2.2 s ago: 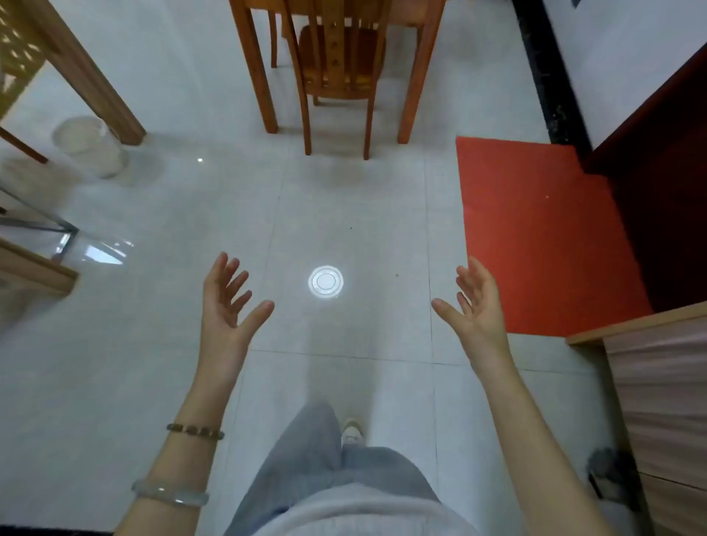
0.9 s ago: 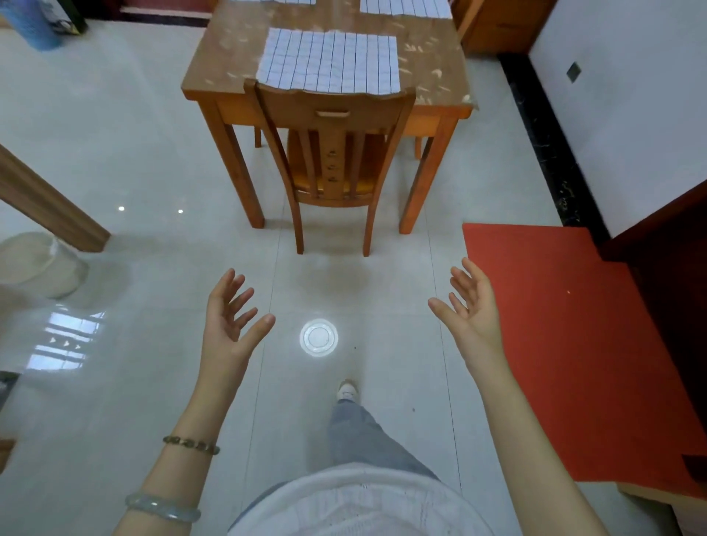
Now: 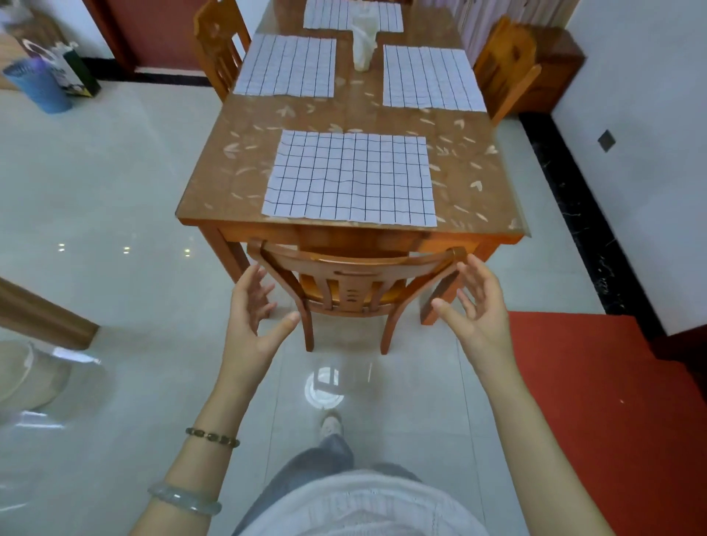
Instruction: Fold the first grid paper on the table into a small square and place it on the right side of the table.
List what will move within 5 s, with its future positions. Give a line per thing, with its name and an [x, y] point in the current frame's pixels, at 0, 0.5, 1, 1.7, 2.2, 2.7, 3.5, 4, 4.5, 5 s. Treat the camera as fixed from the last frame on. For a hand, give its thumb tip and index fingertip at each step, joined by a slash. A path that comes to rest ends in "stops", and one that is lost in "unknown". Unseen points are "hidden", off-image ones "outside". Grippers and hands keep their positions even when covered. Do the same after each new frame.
white grid-patterned sheet: [351, 176] [351, 176] [351, 176] [351, 176] [351, 176] [353, 180] [353, 118] [355, 143] [357, 166] [357, 184]
left hand: [302, 308]/[261, 259] [307, 209]/[280, 167] [333, 156]/[310, 124] [314, 143]/[304, 115] [297, 140]/[297, 131] [290, 141]/[292, 131] [276, 112]/[275, 108] unknown
right hand: [432, 302]/[462, 255] [411, 208]/[435, 171] [404, 160]/[419, 131] [401, 139]/[400, 123] [419, 136]/[411, 128] [416, 143]/[412, 139] [440, 113]/[429, 106] unknown

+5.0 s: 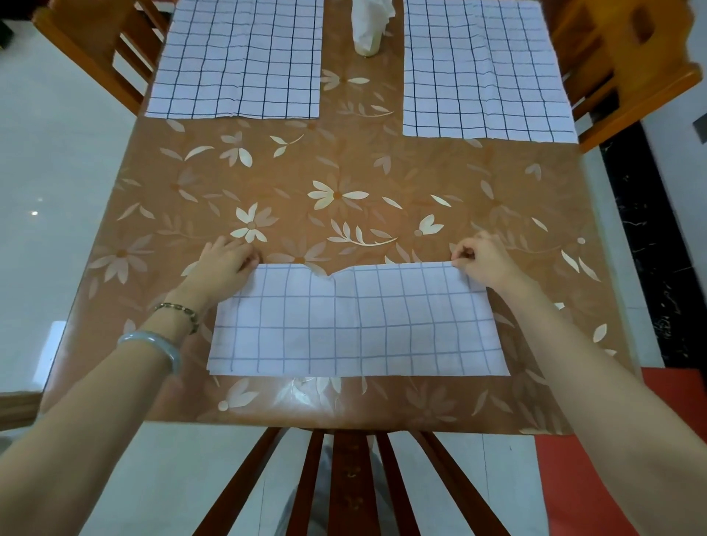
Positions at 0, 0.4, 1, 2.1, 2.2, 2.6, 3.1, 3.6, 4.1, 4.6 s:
white grid-patterned sheet: [358, 320] [352, 319] [355, 314] [349, 314] [349, 314] [349, 314] [349, 314] [336, 313] [321, 315] [317, 317]
left hand: [250, 258]/[250, 263] [243, 259]/[242, 263] [277, 272]/[266, 245] [338, 305]/[324, 279] [322, 308]/[307, 276] [253, 299]/[215, 272] [255, 301]/[206, 300] [207, 297]/[199, 307] [204, 273]/[186, 294] [267, 262]/[261, 286]
right hand: [457, 265]/[454, 264] [457, 265]/[457, 264] [454, 252]/[453, 243] [347, 303]/[358, 275] [363, 303]/[373, 273] [446, 292]/[469, 266] [349, 318]/[354, 285] [336, 323]/[337, 281] [316, 335]/[324, 276] [373, 318]/[379, 277]

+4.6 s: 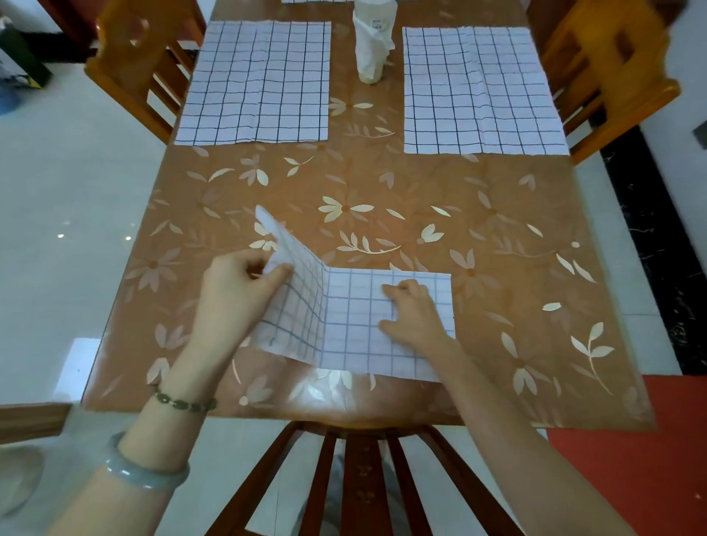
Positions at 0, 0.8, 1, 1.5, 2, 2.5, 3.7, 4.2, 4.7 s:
white grid-patterned sheet: [328, 316] [389, 321] [389, 321] [387, 322] [387, 322] [387, 322] [379, 322] [347, 322] [362, 322]
left hand: [285, 265]/[280, 285] [444, 299]/[421, 327] [383, 294]/[369, 278] [371, 309]/[351, 277] [354, 303]/[331, 272] [367, 325]/[353, 296] [335, 323]/[328, 288] [305, 336]/[300, 285] [340, 334]/[337, 276]
right hand: [380, 319]/[384, 282] [448, 294]/[441, 309] [450, 309]/[446, 306] [418, 301]/[420, 282] [425, 299]/[436, 277] [394, 325]/[401, 297] [378, 333]/[376, 294] [340, 340]/[346, 285] [342, 344]/[357, 279]

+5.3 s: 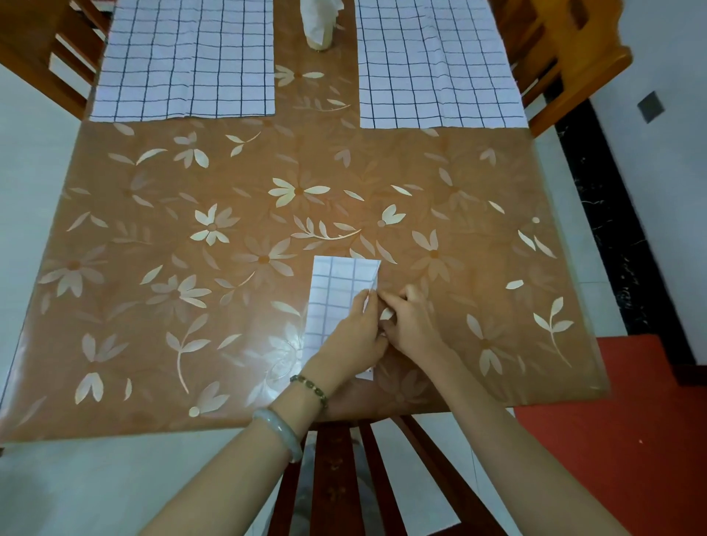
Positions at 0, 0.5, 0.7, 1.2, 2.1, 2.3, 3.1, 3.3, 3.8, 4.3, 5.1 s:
white grid-patterned sheet: [340, 315] [342, 316] [342, 315] [342, 315] [336, 315] [308, 326] outside outside outside outside [35, 143]
left hand: [378, 331]/[374, 286] [329, 301]/[323, 273] [335, 305]/[325, 278] [331, 340]/[312, 307] [318, 335]/[325, 317] [279, 344]/[278, 329] outside outside outside outside outside/[4, 129]
right hand: [382, 322]/[377, 294] [362, 295]/[361, 266] [345, 299]/[356, 272] [344, 336]/[359, 303] [351, 283]/[353, 243] [340, 292]/[342, 287] outside outside outside outside [62, 164]/[65, 169]

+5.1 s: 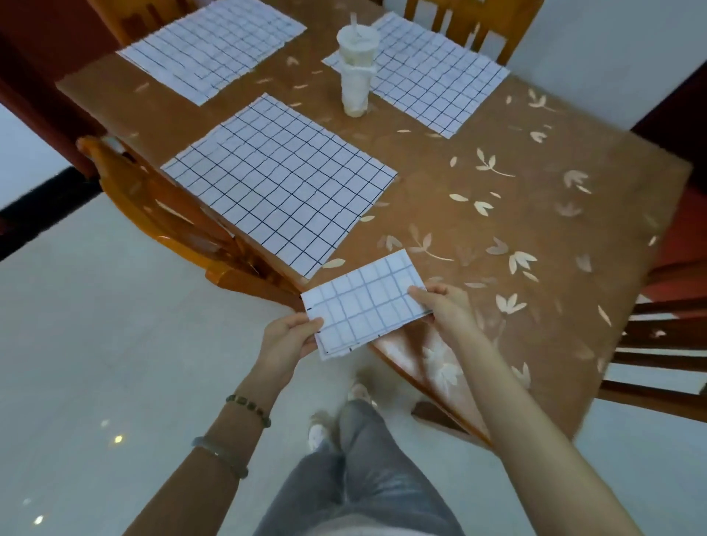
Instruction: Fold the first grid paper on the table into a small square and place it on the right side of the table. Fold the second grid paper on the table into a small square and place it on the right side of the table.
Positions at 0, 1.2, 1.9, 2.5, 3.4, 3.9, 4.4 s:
white grid-patterned sheet: [366, 302] [375, 276] stops
left hand: [321, 321]/[324, 318] [378, 298]/[360, 273] [372, 273]/[361, 259] [338, 188]/[289, 109] [198, 171]/[141, 98] [79, 145]/[64, 73] [139, 101]/[164, 55]
right hand: [408, 293]/[413, 294] [385, 271]/[392, 249] [384, 259]/[387, 245] [386, 191]/[432, 111] [258, 176]/[292, 107] [144, 154]/[194, 99] [215, 133]/[259, 95]

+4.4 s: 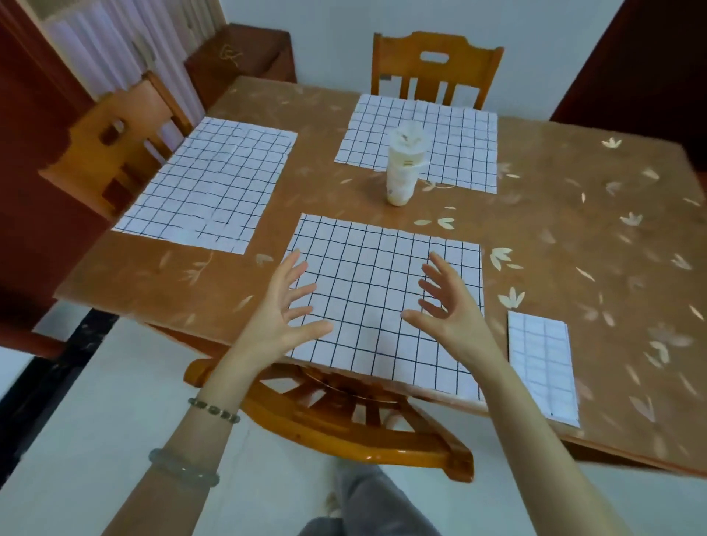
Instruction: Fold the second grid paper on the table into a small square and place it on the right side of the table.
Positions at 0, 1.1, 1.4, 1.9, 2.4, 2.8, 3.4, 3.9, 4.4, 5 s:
white grid-patterned sheet: [382, 298] [382, 298] [375, 299] [377, 293] [385, 250] [382, 285] [379, 299] stops
left hand: [337, 324]/[303, 247] [321, 225]/[321, 206] [309, 225]/[319, 213] [310, 223]/[306, 220] [311, 191]/[320, 179] [286, 256]/[289, 258] [297, 308]/[291, 291] [363, 277]/[362, 260] [331, 265]/[322, 245] [361, 282]/[353, 263]
right hand: [401, 312]/[428, 251] [465, 256]/[462, 242] [467, 255]/[463, 243] [470, 244]/[466, 245] [497, 228]/[503, 229] [486, 310]/[480, 309] [490, 345]/[465, 330] [370, 284]/[378, 270] [432, 292]/[447, 282] [371, 287]/[382, 275]

